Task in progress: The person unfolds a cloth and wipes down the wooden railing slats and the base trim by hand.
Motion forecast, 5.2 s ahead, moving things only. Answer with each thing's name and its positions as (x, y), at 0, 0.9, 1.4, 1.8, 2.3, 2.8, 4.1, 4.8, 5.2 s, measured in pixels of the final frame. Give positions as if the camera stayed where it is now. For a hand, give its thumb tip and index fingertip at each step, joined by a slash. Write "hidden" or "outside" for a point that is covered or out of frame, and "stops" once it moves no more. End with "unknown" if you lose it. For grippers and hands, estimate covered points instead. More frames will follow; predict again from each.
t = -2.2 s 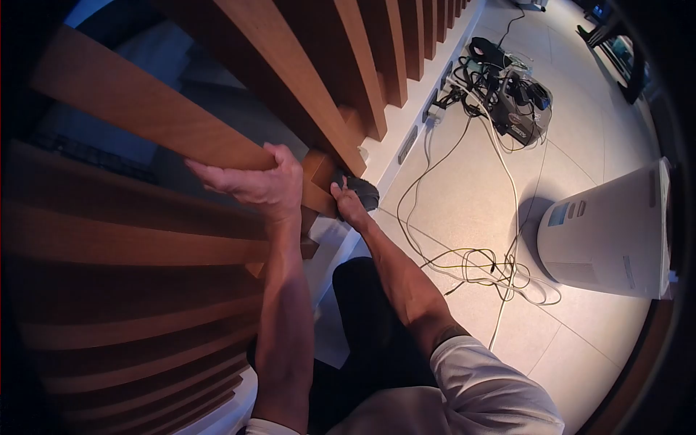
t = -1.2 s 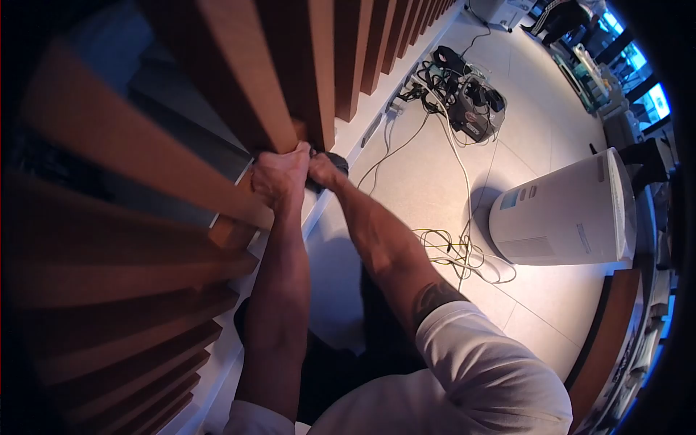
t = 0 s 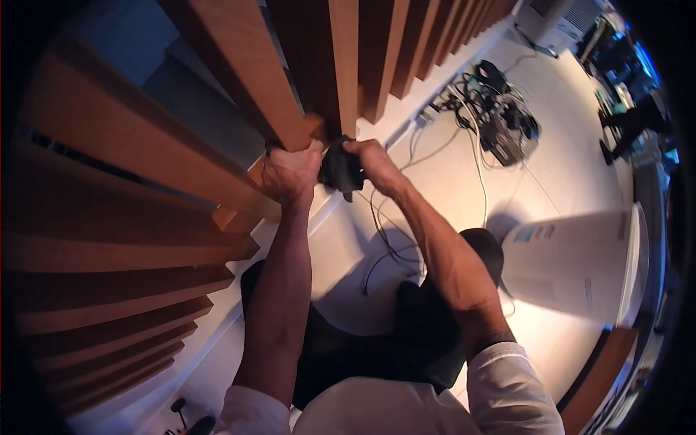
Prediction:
dark grey cloth: (341, 169) (307, 125) (307, 124) (333, 149) (328, 157) (331, 155) (330, 153) (338, 144) (406, 175)
left hand: (311, 144)/(289, 153) (312, 141)/(292, 144) (314, 142)/(299, 146) (308, 145)/(289, 150) (314, 140)/(291, 150) (313, 138)/(291, 146) (351, 146)/(347, 151) (334, 150)/(337, 151) (428, 191)/(415, 160)
right hand: (348, 141)/(343, 155) (312, 151)/(300, 125) (312, 158)/(297, 127) (331, 155)/(335, 139) (317, 174)/(311, 168) (327, 162)/(322, 163) (324, 82)/(324, 74) (328, 104)/(326, 90) (400, 175)/(396, 162)

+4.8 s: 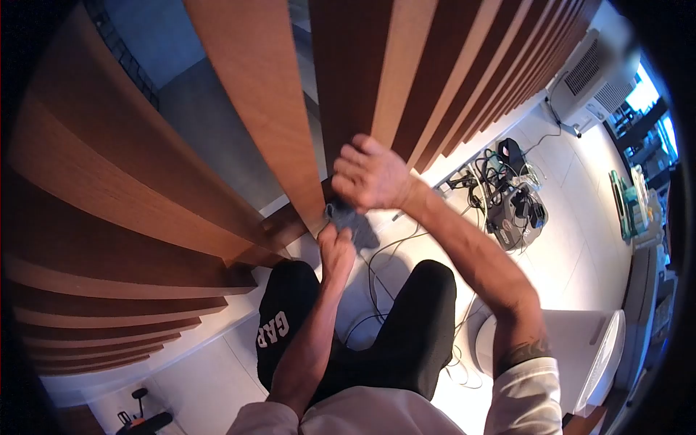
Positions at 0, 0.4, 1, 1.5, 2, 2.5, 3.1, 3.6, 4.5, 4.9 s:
dark grey cloth: (351, 222) (407, 263) (456, 266) (460, 267) (455, 261) (455, 262) (457, 263) (489, 302) (427, 249) (402, 200)
small white plug adapter: (370, 198) (370, 198) (370, 198) (370, 198) (370, 198) (370, 198) (382, 192) (423, 247) (432, 249) (436, 249)
left hand: (346, 227)/(349, 227) (422, 284)/(418, 254) (382, 209)/(378, 202) (379, 208)/(373, 201) (391, 264)/(383, 237) (393, 232)/(371, 200) (385, 212)/(383, 199) (424, 258)/(423, 253) (396, 260)/(392, 244) (367, 224)/(364, 199)
right hand: (351, 195)/(352, 182) (401, 258)/(401, 244) (465, 253)/(455, 246) (473, 255)/(461, 246) (462, 252)/(453, 243) (463, 254)/(455, 244) (462, 253)/(456, 243) (489, 294)/(490, 287) (433, 254)/(425, 235) (396, 217)/(398, 199)

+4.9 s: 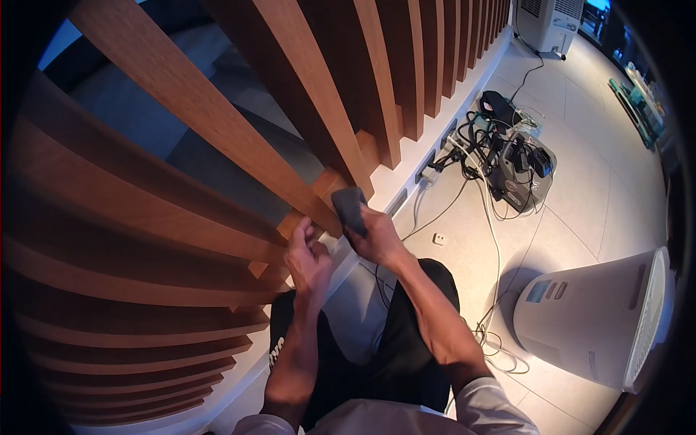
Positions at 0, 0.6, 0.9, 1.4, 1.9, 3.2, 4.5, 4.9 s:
dark grey cloth: (349, 210) (324, 180) (325, 182) (324, 181) (369, 209) (347, 209) (346, 195) (352, 201)
left hand: (322, 244)/(314, 221) (323, 233)/(306, 209) (322, 235)/(310, 213) (321, 234)/(312, 214) (336, 233)/(331, 237) (337, 203)/(322, 211) (360, 195)/(357, 192) (371, 198)/(361, 187)
right hand: (349, 228)/(345, 210) (337, 201)/(328, 182) (339, 203)/(328, 185) (336, 205)/(326, 186) (374, 221)/(374, 214) (338, 227)/(336, 221) (314, 138)/(308, 123) (311, 133)/(302, 125)

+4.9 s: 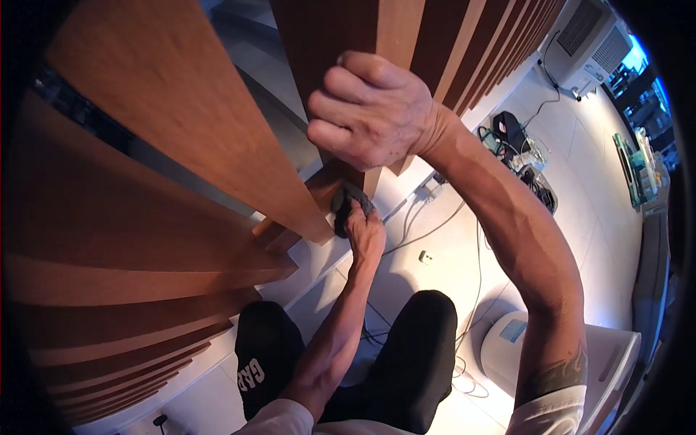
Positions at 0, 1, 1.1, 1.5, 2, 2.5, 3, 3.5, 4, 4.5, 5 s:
dark grey cloth: (348, 207) (376, 264) (368, 257) (344, 213) (346, 213) (340, 214) (338, 211) (338, 209) (338, 212) (338, 210) (337, 176)
left hand: (373, 209)/(362, 192) (384, 292)/(378, 272) (363, 282)/(346, 265) (299, 158)/(196, 157) (304, 156)/(208, 156) (296, 158)/(204, 160) (299, 161)/(205, 158) (286, 166)/(194, 163) (286, 156)/(187, 157) (291, 160)/(202, 158) (294, 160)/(194, 157)
right hand: (345, 135)/(339, 121) (379, 254)/(372, 252) (373, 245)/(367, 240) (338, 204)/(338, 198) (347, 204)/(346, 203) (334, 211)/(336, 210) (336, 208)/(337, 203) (335, 211)/(331, 203) (336, 207)/(336, 209) (342, 213)/(340, 207) (332, 203)/(322, 175)

